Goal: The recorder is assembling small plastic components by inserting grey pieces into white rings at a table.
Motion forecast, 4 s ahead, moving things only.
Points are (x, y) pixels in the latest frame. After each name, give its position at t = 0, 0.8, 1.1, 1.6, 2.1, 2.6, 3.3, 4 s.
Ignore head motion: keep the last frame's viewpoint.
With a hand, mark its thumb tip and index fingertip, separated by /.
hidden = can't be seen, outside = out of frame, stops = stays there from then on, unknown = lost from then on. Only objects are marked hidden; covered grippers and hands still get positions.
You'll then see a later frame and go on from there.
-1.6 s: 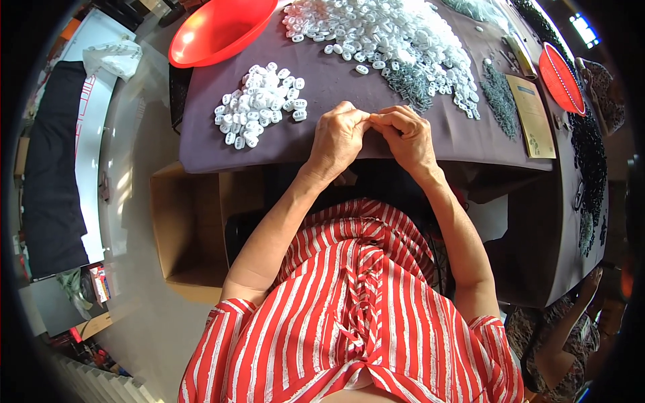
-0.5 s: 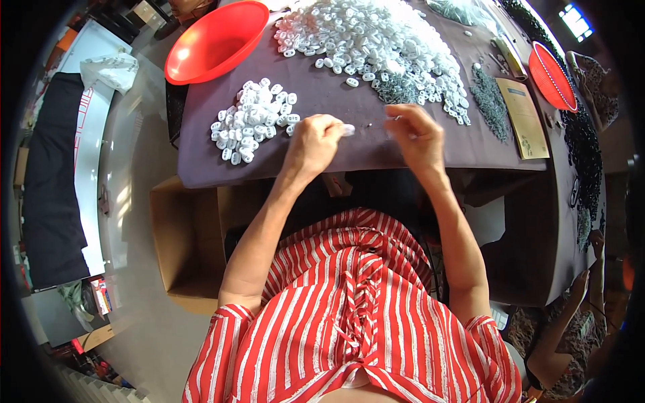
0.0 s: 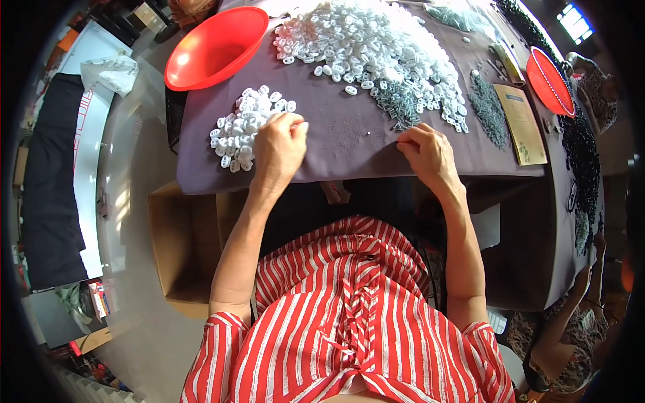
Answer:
left hand: (303, 123)/(300, 124) (397, 128)/(393, 135) (386, 120)/(386, 134) (327, 68)/(322, 62) (349, 90)/(349, 85) (351, 72)/(348, 62) (346, 68)/(346, 67) (365, 143)/(371, 136)
right hand: (403, 145)/(405, 142) (402, 135)/(401, 123) (394, 133)/(395, 127) (392, 135)/(391, 131) (388, 139)/(390, 135) (385, 141)/(387, 137) (388, 144)/(387, 137) (373, 135)/(373, 138)

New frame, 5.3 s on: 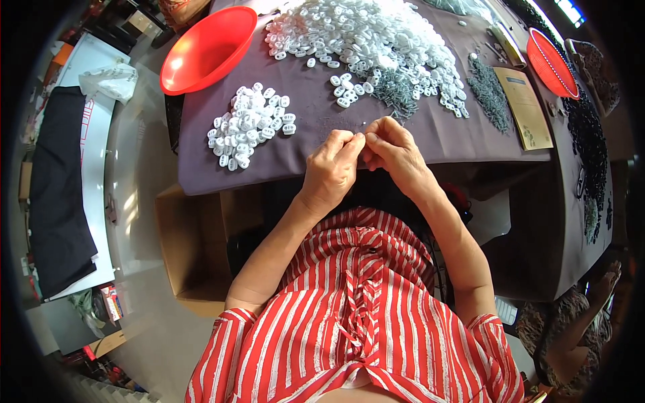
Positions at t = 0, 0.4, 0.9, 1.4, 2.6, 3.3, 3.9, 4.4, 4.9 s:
white plastic ring: hidden (361, 144) (356, 142) (356, 141) (335, 123) (339, 123) hidden hidden hidden
white plastic ring: hidden hidden hidden hidden (345, 105) (349, 112) (344, 118) (348, 120) hidden
small grey piece: hidden hidden (359, 132) (359, 132) (339, 118) (341, 121) hidden hidden hidden
left hand: (352, 146)/(363, 136) (363, 138)/(362, 131) (355, 132)/(357, 130) (356, 133)/(358, 134) (334, 121)/(334, 116) (335, 121)/(335, 119) (338, 121)/(340, 121) (338, 121)/(342, 122) (353, 132)/(354, 124)
right hand: (367, 132)/(368, 136) (368, 133)/(370, 135) (368, 136)/(367, 135) (368, 138)/(367, 137) (344, 104)/(347, 100) (352, 114)/(351, 109) (351, 120)/(349, 113) (350, 123)/(350, 116) (365, 134)/(366, 128)

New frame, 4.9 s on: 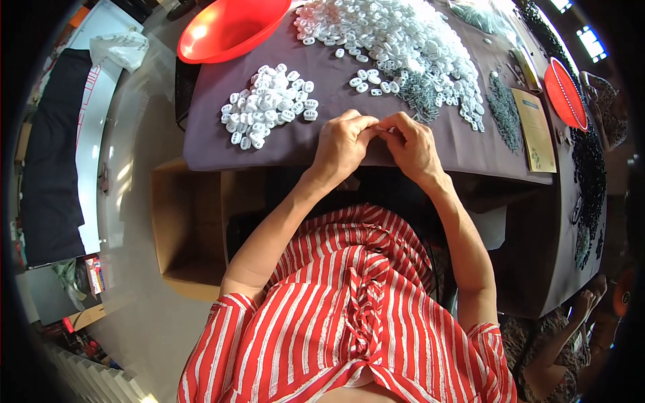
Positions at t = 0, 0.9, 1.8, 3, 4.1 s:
left hand: (373, 128)/(375, 121) (371, 130)/(372, 126) (370, 122)/(369, 129) (363, 96)/(362, 93) (400, 115)/(401, 112)
right hand: (384, 132)/(387, 127) (383, 135)/(382, 128) (378, 138)/(377, 122) (417, 113)/(417, 113) (406, 121)/(406, 107)

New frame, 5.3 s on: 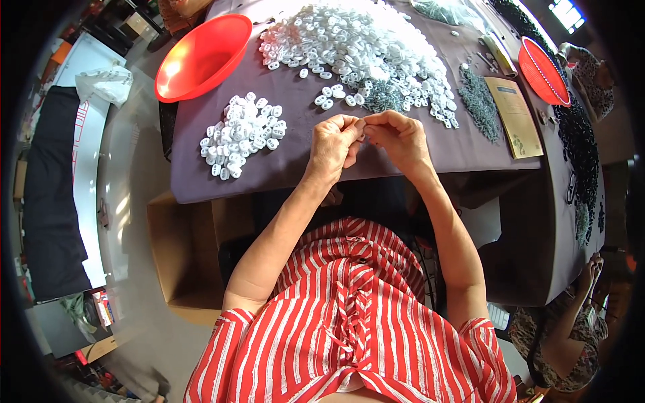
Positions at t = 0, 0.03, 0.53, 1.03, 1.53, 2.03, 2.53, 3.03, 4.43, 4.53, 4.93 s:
white plastic ring: (361, 135) (360, 135) (353, 138) (347, 141) (347, 137) (347, 137) (347, 138) hidden (318, 135) (320, 136) hidden
white plastic ring: hidden hidden hidden hidden hidden hidden hidden hidden hidden (349, 127) (377, 128)
small grey piece: hidden hidden hidden hidden (350, 133) (351, 135) (352, 137) hidden (323, 131) (325, 133) (356, 126)
left hand: (362, 119)/(365, 127) (361, 120)/(364, 127) (345, 121)/(342, 120) (344, 131)/(345, 127) (345, 132)/(347, 129) (349, 136)/(352, 137) (344, 136)/(347, 132) (348, 141)/(352, 138) (316, 135)/(315, 128) (319, 135)/(319, 129) (350, 128)/(349, 122)
right hand: (370, 128)/(366, 122) (369, 128)/(365, 123) (354, 137)/(354, 134) (355, 134)/(356, 132) (354, 137)/(355, 133) (356, 141)/(357, 135) (357, 141)/(356, 132) (356, 143)/(356, 132) (346, 132)/(343, 119) (352, 135)/(349, 122) (377, 124)/(371, 124)

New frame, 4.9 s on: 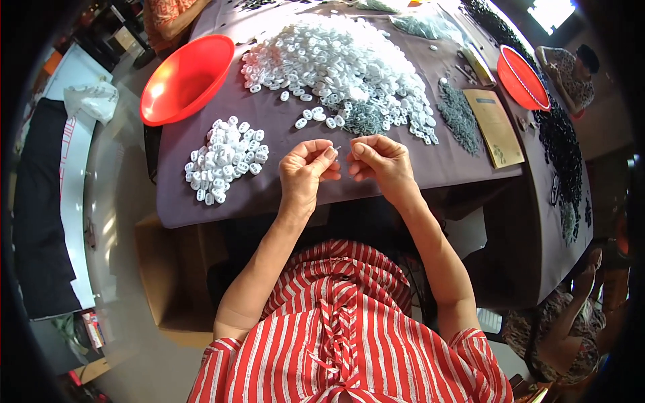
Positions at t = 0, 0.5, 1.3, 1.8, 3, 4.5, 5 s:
white plastic ring: (358, 149) (357, 146) (353, 148) (351, 151) hidden (337, 166) (291, 158)
left hand: (332, 149)/(331, 144) (340, 150)/(340, 145) (344, 151)/(345, 148) (343, 152)/(346, 150) (332, 167)/(333, 162) (332, 160)/(334, 165) (291, 158)/(285, 162)
right hand: (357, 145)/(352, 145) (362, 147)/(357, 137) (358, 150)/(355, 140) (355, 153)/(352, 144) (343, 172)/(341, 165) (339, 173)/(335, 156) (383, 147)/(380, 141)

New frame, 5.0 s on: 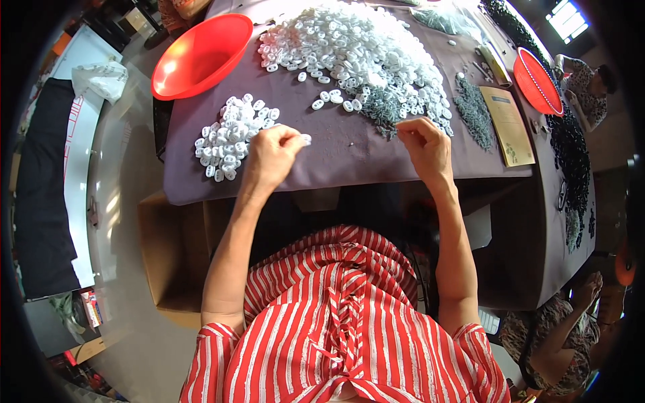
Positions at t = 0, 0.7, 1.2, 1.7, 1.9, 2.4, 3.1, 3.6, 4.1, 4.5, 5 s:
left hand: (305, 139)/(299, 142) (305, 134)/(301, 133) (325, 121)/(322, 120) (340, 104)/(336, 94) (341, 93)/(337, 87) (337, 81)/(337, 74) (342, 79)/(341, 74) (354, 108)/(356, 106) (332, 131)/(337, 131) (331, 137)/(336, 139) (331, 138)/(334, 141)
right hand: (398, 134)/(397, 128) (386, 134)/(386, 130) (370, 129)/(373, 131) (379, 126)/(377, 122) (385, 126)/(380, 119) (384, 127)/(381, 120) (380, 128)/(378, 121) (381, 124)/(379, 120) (342, 131)/(342, 129) (343, 140)/(342, 137) (343, 146)/(342, 141)

